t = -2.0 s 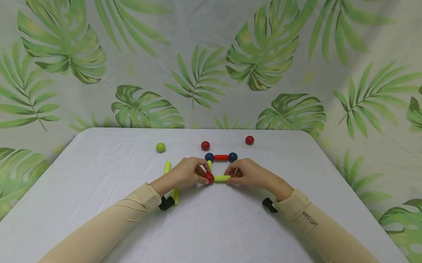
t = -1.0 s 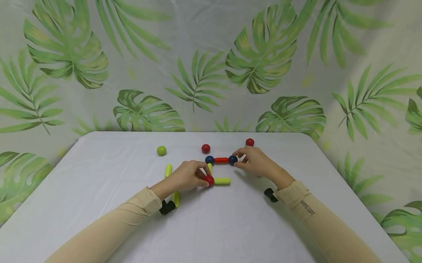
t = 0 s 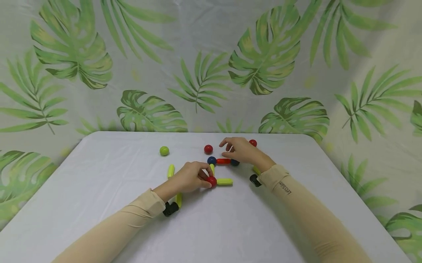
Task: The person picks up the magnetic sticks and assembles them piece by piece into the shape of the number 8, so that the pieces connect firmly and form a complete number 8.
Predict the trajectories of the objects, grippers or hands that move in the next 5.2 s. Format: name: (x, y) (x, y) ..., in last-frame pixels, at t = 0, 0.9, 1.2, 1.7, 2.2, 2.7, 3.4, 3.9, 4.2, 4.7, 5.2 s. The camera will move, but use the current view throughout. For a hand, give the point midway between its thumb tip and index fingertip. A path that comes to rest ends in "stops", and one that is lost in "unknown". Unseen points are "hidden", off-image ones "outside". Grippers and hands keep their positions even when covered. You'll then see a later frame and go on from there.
red magnetic ball: (208, 149) (208, 149) (208, 149) (208, 150) (214, 149) (220, 149) (230, 154) (231, 167) (234, 174) (238, 179) (240, 183)
right hand: (224, 151) (211, 147) (211, 148) (210, 150) (215, 149) (222, 149) (232, 155) (233, 167) (235, 173) (241, 178) (242, 182)

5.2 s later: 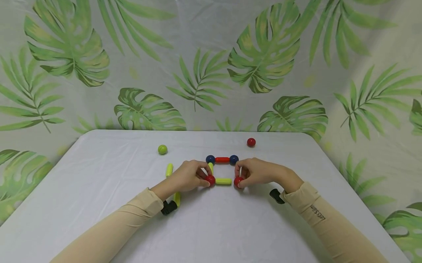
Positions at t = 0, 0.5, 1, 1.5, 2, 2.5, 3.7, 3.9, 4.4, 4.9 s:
left hand: (213, 180) (213, 180) (213, 180) (213, 180) (213, 181) (214, 174) (215, 164) stops
right hand: (241, 181) (241, 183) (241, 184) (239, 182) (239, 181) (240, 181) (243, 176) (249, 168) (260, 163) (260, 166)

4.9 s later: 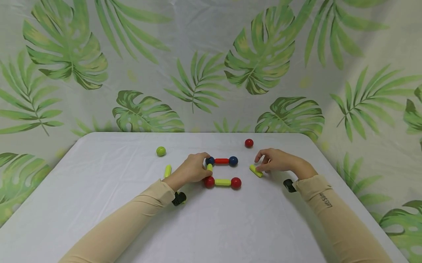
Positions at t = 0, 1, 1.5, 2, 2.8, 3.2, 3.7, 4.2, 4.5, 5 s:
yellow-green magnetic stick: (256, 171) (256, 170) (254, 169) (245, 170) (237, 170) stops
right hand: (258, 166) (256, 170) (255, 168) (246, 168) (240, 169) stops

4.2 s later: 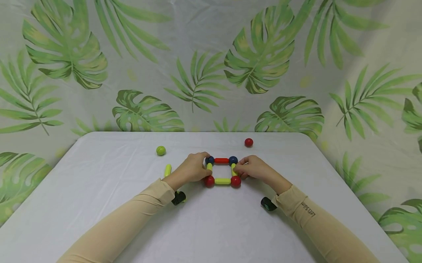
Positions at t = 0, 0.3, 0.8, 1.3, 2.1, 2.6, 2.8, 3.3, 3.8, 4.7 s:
yellow-green magnetic stick: hidden hidden hidden hidden (188, 177) (188, 177) (188, 177) (189, 176) (189, 175) (194, 187)
left hand: (213, 164) (213, 164) (214, 164) (214, 164) (209, 162) (199, 168) (197, 171) (193, 175) (193, 176) (197, 187)
right hand: (238, 169) (238, 169) (238, 168) (238, 165) (230, 169) (222, 175) (219, 177) (215, 180) stops

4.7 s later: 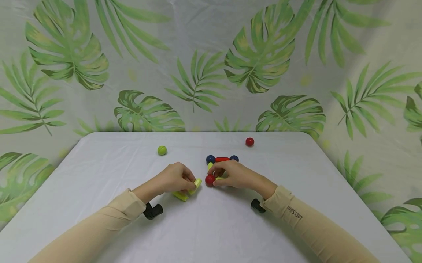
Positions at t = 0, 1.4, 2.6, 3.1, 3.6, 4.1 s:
yellow-green magnetic stick: (194, 186) (211, 195) stops
left hand: (198, 186) (214, 194) (215, 191) (212, 189) (211, 180) (216, 178)
right hand: (214, 179) (215, 179) (216, 180) (217, 179) (224, 168) (247, 146)

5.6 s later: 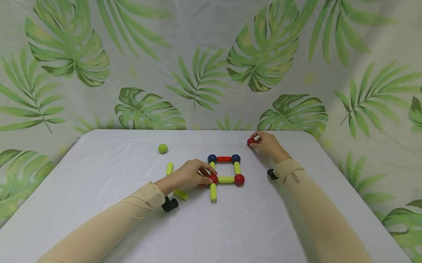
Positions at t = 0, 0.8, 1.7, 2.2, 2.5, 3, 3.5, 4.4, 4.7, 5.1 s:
red magnetic ball: (251, 142) (251, 146) (247, 155) (241, 166) (235, 177) (226, 195) (221, 204) (216, 205) stops
right hand: (253, 141) (254, 145) (250, 154) (244, 167) (239, 177) (231, 195) (225, 203) (220, 204) stops

